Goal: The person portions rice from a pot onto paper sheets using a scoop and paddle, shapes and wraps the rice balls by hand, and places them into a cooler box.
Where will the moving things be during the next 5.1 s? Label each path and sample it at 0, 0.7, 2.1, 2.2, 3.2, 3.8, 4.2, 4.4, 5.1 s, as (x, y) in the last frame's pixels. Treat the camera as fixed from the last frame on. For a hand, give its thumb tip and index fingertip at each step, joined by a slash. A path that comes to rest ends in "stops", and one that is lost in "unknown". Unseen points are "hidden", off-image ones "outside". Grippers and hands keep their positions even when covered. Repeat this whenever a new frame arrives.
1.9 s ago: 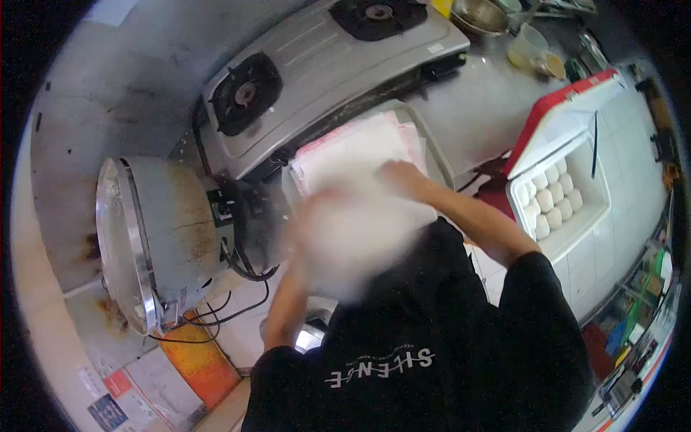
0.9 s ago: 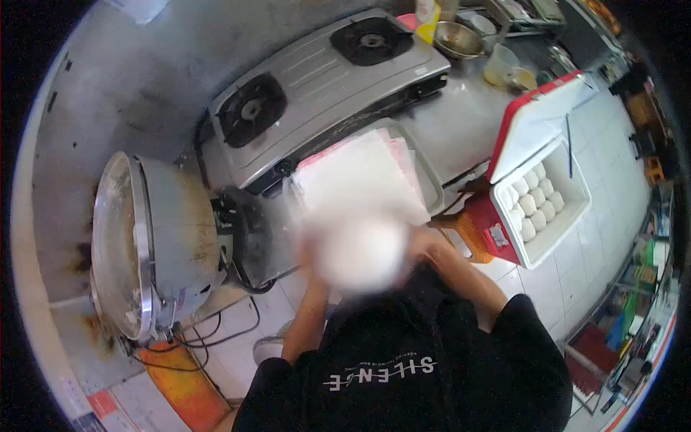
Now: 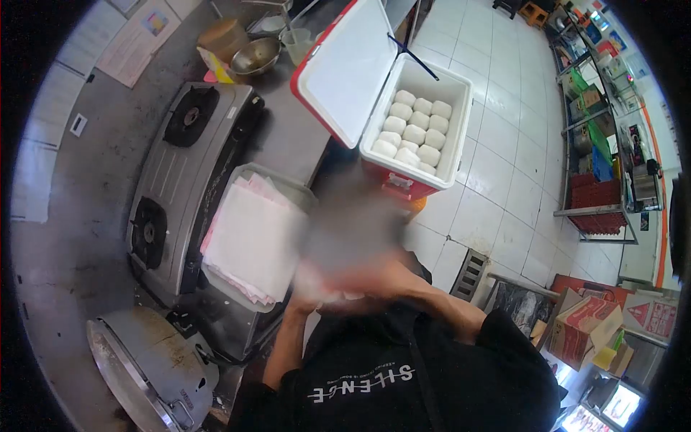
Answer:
teal plastic scoop: hidden hidden hidden hidden (149, 406) (156, 388) (146, 393) (125, 389) (141, 373)
white rice paddle: hidden hidden hidden hidden hidden (121, 385) (63, 296) (77, 267) (93, 264)
paper-wrapped rice ball: (324, 287) (423, 141) hidden hidden hidden hidden hidden hidden hidden
left hand: (333, 285)/(330, 266) (433, 158)/(410, 149) (377, 286)/(377, 287) (373, 311)/(374, 312) (148, 419)/(145, 416) (162, 401)/(158, 391) (148, 406)/(143, 399) (130, 403)/(118, 395) (151, 391)/(145, 384)
right hand: (342, 288)/(339, 275) (425, 149)/(424, 136) (384, 168)/(401, 173) (352, 183)/(371, 185) (171, 413)/(171, 413) (103, 372)/(99, 370) (103, 324)/(94, 301) (117, 300)/(110, 279) (126, 292)/(121, 278)

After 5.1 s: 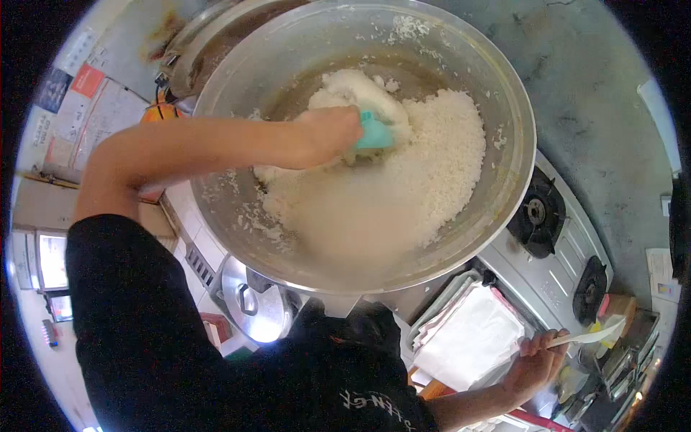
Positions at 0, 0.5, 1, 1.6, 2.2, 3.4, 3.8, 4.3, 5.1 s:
teal plastic scoop: (373, 133) (394, 114) (375, 69) (377, 154) (270, 100) hidden (315, 116) (351, 143) (300, 208)
white rice paddle: (602, 332) (581, 369) (584, 364) (579, 347) (371, 145) (97, 87) (158, 168) (206, 194) (213, 181)
left hand: (330, 139)/(345, 124) (363, 109)/(370, 107) (349, 61)/(349, 58) (341, 144)/(349, 141) (229, 124)/(247, 100) (73, 64)/(104, 33) (159, 208)/(157, 190) (200, 238)/(216, 220) (207, 231)/(216, 208)
right hand: (548, 343)/(561, 326) (535, 365)/(540, 363) (535, 361)/(543, 356) (533, 358)/(538, 350) (416, 191)/(428, 170) unknown

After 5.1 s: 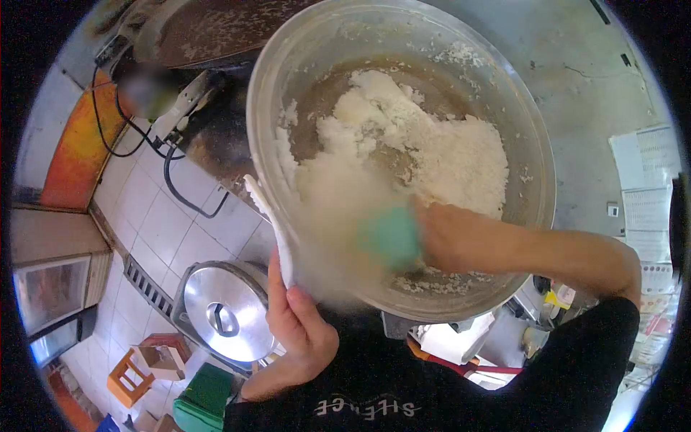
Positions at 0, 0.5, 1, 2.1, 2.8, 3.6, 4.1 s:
teal plastic scoop: (389, 235) (375, 192) (438, 177) (560, 129) (598, 237) (489, 328) (507, 339)
white rice paddle: (262, 203) (254, 203) (204, 149) (552, 116) (488, 199) hidden hidden
left hand: (291, 284)/(283, 245) (295, 288)/(274, 248) (205, 268)/(190, 217) (498, 158)/(470, 154) (535, 145)/(516, 93) (545, 408)/(561, 397) (488, 378)/(488, 372)
right hand: (425, 242)/(422, 212) (412, 201)/(402, 187) (465, 205)/(476, 199) (541, 157)/(558, 173) (585, 265)/(579, 278) (483, 345)/(498, 337) (497, 329)/(511, 316)

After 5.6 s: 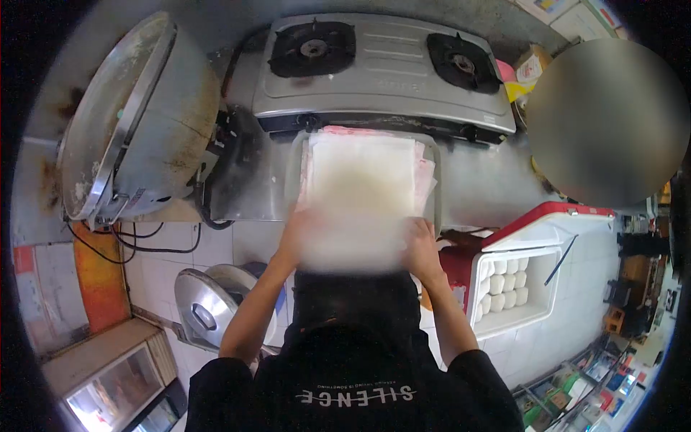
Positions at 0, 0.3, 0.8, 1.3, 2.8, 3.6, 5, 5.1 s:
paper-wrapped rice ball: (357, 197) (372, 197) (369, 195) (356, 200) (346, 204) (352, 209) (408, 312) (422, 331)
left hand: (330, 230)/(328, 221) (332, 228)/(334, 220) (317, 241)/(324, 233) (321, 199)/(318, 194) (335, 225)/(335, 213) (342, 212)/(343, 208) (394, 338)/(410, 316) (409, 363)/(429, 345)
right hand: (389, 237)/(395, 228) (401, 234)/(403, 229) (411, 244)/(409, 235) (403, 180)/(408, 177) (394, 210)/(389, 202) (384, 206)/(386, 203) (399, 334)/(411, 328) (407, 335)/(424, 329)

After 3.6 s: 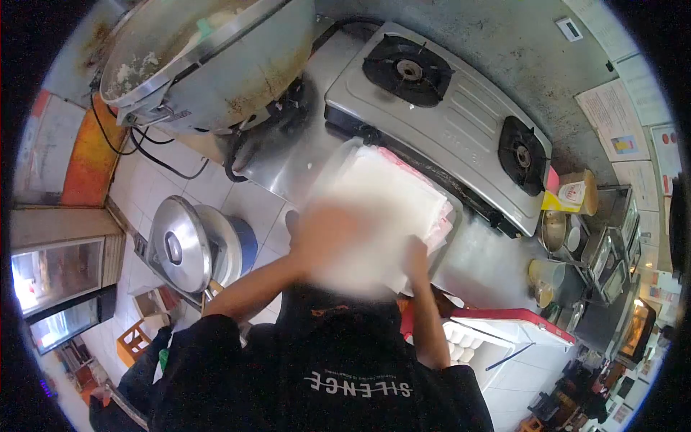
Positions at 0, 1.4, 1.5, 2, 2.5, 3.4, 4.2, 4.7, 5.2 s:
teal plastic scoop: (202, 30) (202, 30) (202, 30) (202, 30) (202, 30) (202, 30) (202, 30) (235, 38) (238, 2)
paper-wrapped rice ball: (367, 232) (378, 348) (382, 367) (454, 386) (470, 347) hidden hidden hidden hidden
left hand: (358, 230)/(360, 228) (357, 363)/(377, 350) (361, 389)/(381, 381) (455, 378)/(451, 376) (447, 360)/(441, 343) (443, 369)/(444, 361) (93, 83)/(98, 78) (180, 59)/(183, 58) (82, 91)/(86, 87)
right hand: (396, 244)/(397, 242) (363, 362)/(373, 361) (367, 365)/(382, 365) (438, 398)/(455, 399) (456, 346)/(467, 344) (460, 352)/(465, 350) outside (203, 33)/(200, 35) (231, 3)/outside

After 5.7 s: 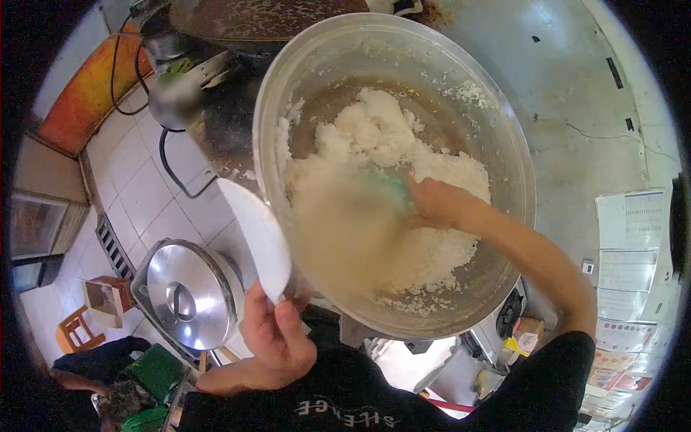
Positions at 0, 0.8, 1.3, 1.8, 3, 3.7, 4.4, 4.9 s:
teal plastic scoop: (389, 194) (468, 173) (587, 203) (586, 252) (563, 250) (539, 358) (453, 377) (443, 365)
white rice paddle: (255, 227) (227, 128) (549, 155) (512, 129) (524, 160) hidden hidden hidden
left hand: (279, 305)/(273, 269) (218, 271)/(201, 199) (526, 233)/(527, 193) (497, 154)/(480, 149) (500, 184)/(488, 174) (538, 386)/(559, 345) (394, 368)/(421, 344) (395, 385)/(405, 372)
right hand: (408, 226)/(404, 177) (446, 211)/(448, 218) (515, 204)/(505, 205) (514, 237)/(516, 249) (512, 235)/(518, 240) (503, 362)/(512, 335) (442, 387)/(453, 383) (435, 379)/(446, 374)

